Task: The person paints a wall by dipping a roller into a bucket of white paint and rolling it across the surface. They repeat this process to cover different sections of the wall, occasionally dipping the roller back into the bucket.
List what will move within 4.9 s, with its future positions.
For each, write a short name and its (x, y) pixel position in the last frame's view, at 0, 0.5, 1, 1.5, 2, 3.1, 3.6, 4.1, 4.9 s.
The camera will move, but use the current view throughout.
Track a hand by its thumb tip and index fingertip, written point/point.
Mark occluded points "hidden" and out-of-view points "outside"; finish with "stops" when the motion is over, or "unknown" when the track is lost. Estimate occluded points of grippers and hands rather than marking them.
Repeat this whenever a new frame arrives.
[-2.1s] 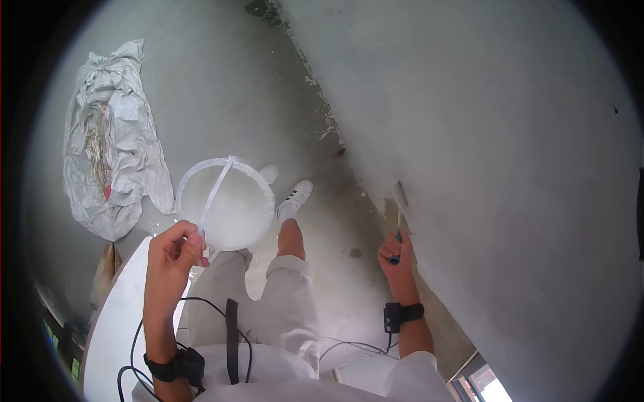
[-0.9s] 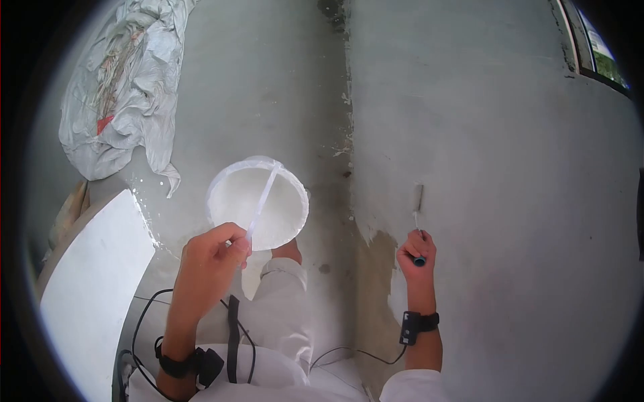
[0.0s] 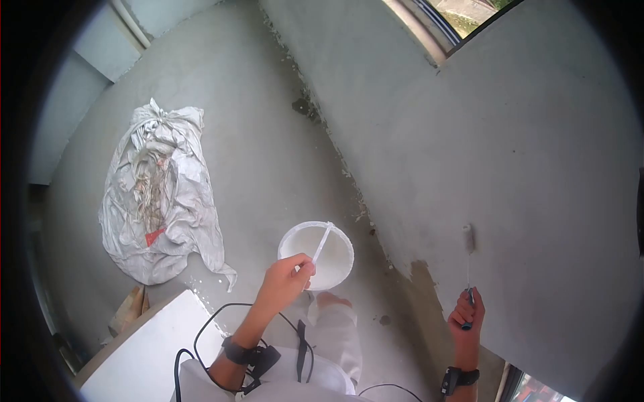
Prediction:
white paint bucket: (316, 256) (274, 296) (191, 269) (151, 162) (177, 85) (252, 30) (268, 53) (264, 87) (275, 86)
small paint roller with teal handle: (468, 269) (423, 352) (418, 353) (366, 275) (376, 137) (389, 96) (374, 131) stops
left hand: (310, 268)/(312, 272) (254, 282)/(258, 284) (165, 250)/(172, 255) (138, 151)/(142, 158) (158, 72)/(159, 76) (241, 15)/(236, 20) (254, 34)/(249, 38) (250, 68)/(248, 72) (261, 68)/(257, 72)
right hand: (474, 290)/(469, 297) (414, 367)/(408, 373) (414, 362)/(401, 362) (362, 291)/(346, 295) (358, 156)/(344, 161) (376, 102)/(362, 104) (365, 135)/(355, 136) stops

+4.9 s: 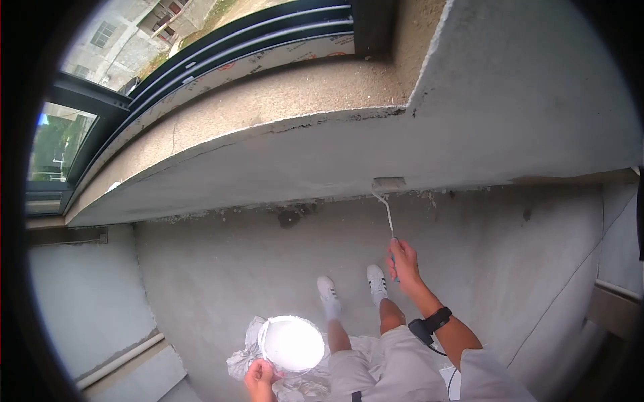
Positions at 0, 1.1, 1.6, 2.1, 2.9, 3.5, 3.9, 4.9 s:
white paint bucket: (292, 345) (305, 383) outside (308, 396) (298, 397) (298, 376) (342, 328) (354, 317)
small paint roller with teal handle: (389, 215) (516, 358) (520, 351) (516, 395) (542, 394) (484, 353) (399, 306) (382, 271)
left hand: (268, 364)/(271, 366) (271, 394)/(278, 391) outside (274, 397)/(275, 392) (273, 401)/(277, 386) (287, 385)/(291, 375) (347, 342)/(350, 338) (369, 329)/(370, 327)
right hand: (394, 239)/(390, 250) (513, 363)/(508, 368) (515, 362)/(510, 365) (510, 399)/outside outside (484, 374)/(484, 375) (413, 319)/(413, 325) (393, 280)/(393, 288)

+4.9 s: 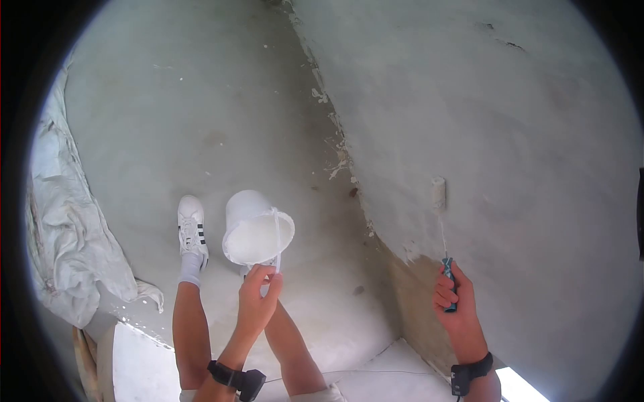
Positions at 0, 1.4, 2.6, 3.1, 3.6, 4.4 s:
white paint bucket: (257, 231) (256, 225) (241, 218) (248, 215) (230, 222) (216, 218)
small paint roller with teal handle: (443, 236) (444, 235) (375, 123) (389, 146) (381, 164) (367, 131)
left hand: (278, 277)/(278, 274) (278, 262)/(277, 260) (264, 259)/(264, 256) (261, 256)/(262, 254) (253, 257)/(255, 254) (241, 255)/(243, 251)
right hand: (449, 258)/(442, 266) (450, 262)/(442, 270) (383, 153)/(370, 174) (395, 177)/(383, 200) (383, 182)/(377, 201) (377, 130)/(375, 137)

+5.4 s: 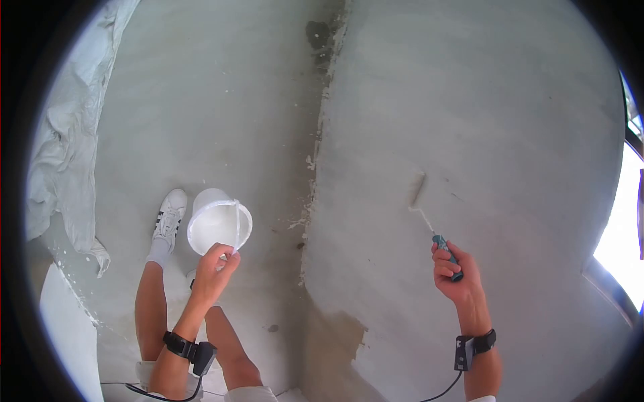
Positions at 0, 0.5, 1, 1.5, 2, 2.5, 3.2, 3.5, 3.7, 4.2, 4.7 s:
white paint bucket: (218, 223) (365, 354) outside outside outside outside outside outside outside outside outside
small paint roller with teal handle: (426, 221) (514, 369) outside outside outside outside outside outside outside outside outside
left hand: (238, 259)/(237, 257) (357, 386)/(347, 376) outside outside outside outside outside outside outside outside outside
right hand: (449, 243)/(441, 246) (506, 394)/(502, 396) outside outside outside outside outside outside outside outside outside

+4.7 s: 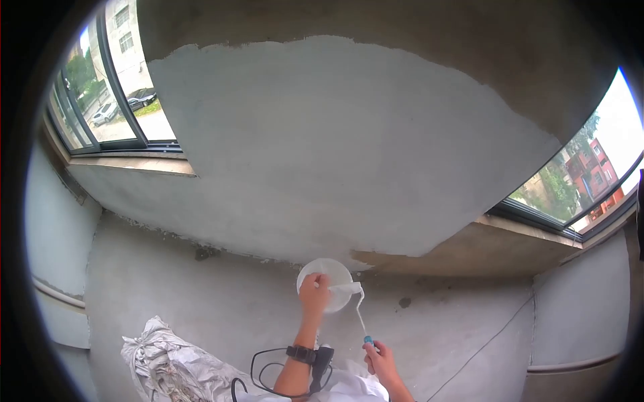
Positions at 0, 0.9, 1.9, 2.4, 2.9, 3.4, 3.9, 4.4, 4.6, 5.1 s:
white paint bucket: (325, 285) (302, 273) (311, 258) (306, 280) (287, 287) (282, 276) (296, 283) (303, 258) (304, 253) (314, 260)
small paint roller with teal handle: (359, 314) (335, 302) (372, 248) (350, 258) (353, 258) (385, 238) (372, 252) (374, 251) (374, 251) (411, 256)
left hand: (324, 279)/(323, 279) (299, 260)/(302, 261) (302, 255)/(302, 259) (295, 282)/(295, 287) (278, 288)/(280, 293) (267, 274)/(268, 278) (275, 271)/(273, 277) (283, 248)/(278, 251) (286, 244)/(280, 246) (302, 248)/(295, 249)
right hand: (366, 346)/(364, 349) (350, 332)/(345, 332) (376, 267)/(371, 271) (353, 269)/(350, 273) (356, 266)/(355, 271) (387, 255)/(382, 261) (371, 271)/(374, 273) (370, 267)/(370, 268) (370, 267)/(369, 269) (401, 265)/(399, 269)

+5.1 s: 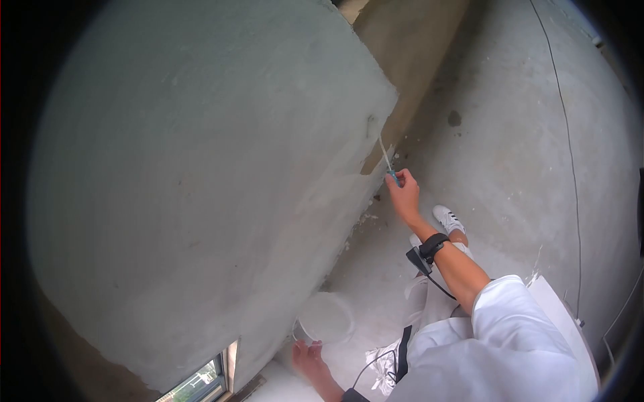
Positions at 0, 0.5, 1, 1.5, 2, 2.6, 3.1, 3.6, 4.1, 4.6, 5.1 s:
white paint bucket: (325, 319) (328, 296) (338, 304) (340, 281) (362, 274) (359, 263) (356, 274) (350, 292) (343, 320) (358, 353) (359, 365)
small paint roller with teal handle: (384, 152) (360, 203) (359, 195) (371, 187) (382, 177) (355, 215) (362, 209) (346, 220) (338, 227) (334, 240) (318, 264)
left hand: (302, 342)/(304, 340) (301, 327)/(306, 327) (310, 331)/(314, 331) (318, 308)/(324, 312) (348, 294)/(347, 297) (342, 297)/(345, 299) (341, 298)/(344, 302) (336, 317)/(341, 320) (340, 343)/(345, 342) (359, 367)/(364, 365) (366, 377)/(370, 375)
right hand: (390, 178)/(395, 181) (373, 224)/(380, 224) (378, 216)/(385, 221) (376, 199)/(382, 202) (390, 190)/(393, 193) (384, 234)/(387, 240) (374, 223)/(376, 229) (368, 241)/(371, 247) (354, 235)/(360, 241) (345, 239)/(352, 243) (328, 264)/(336, 270)

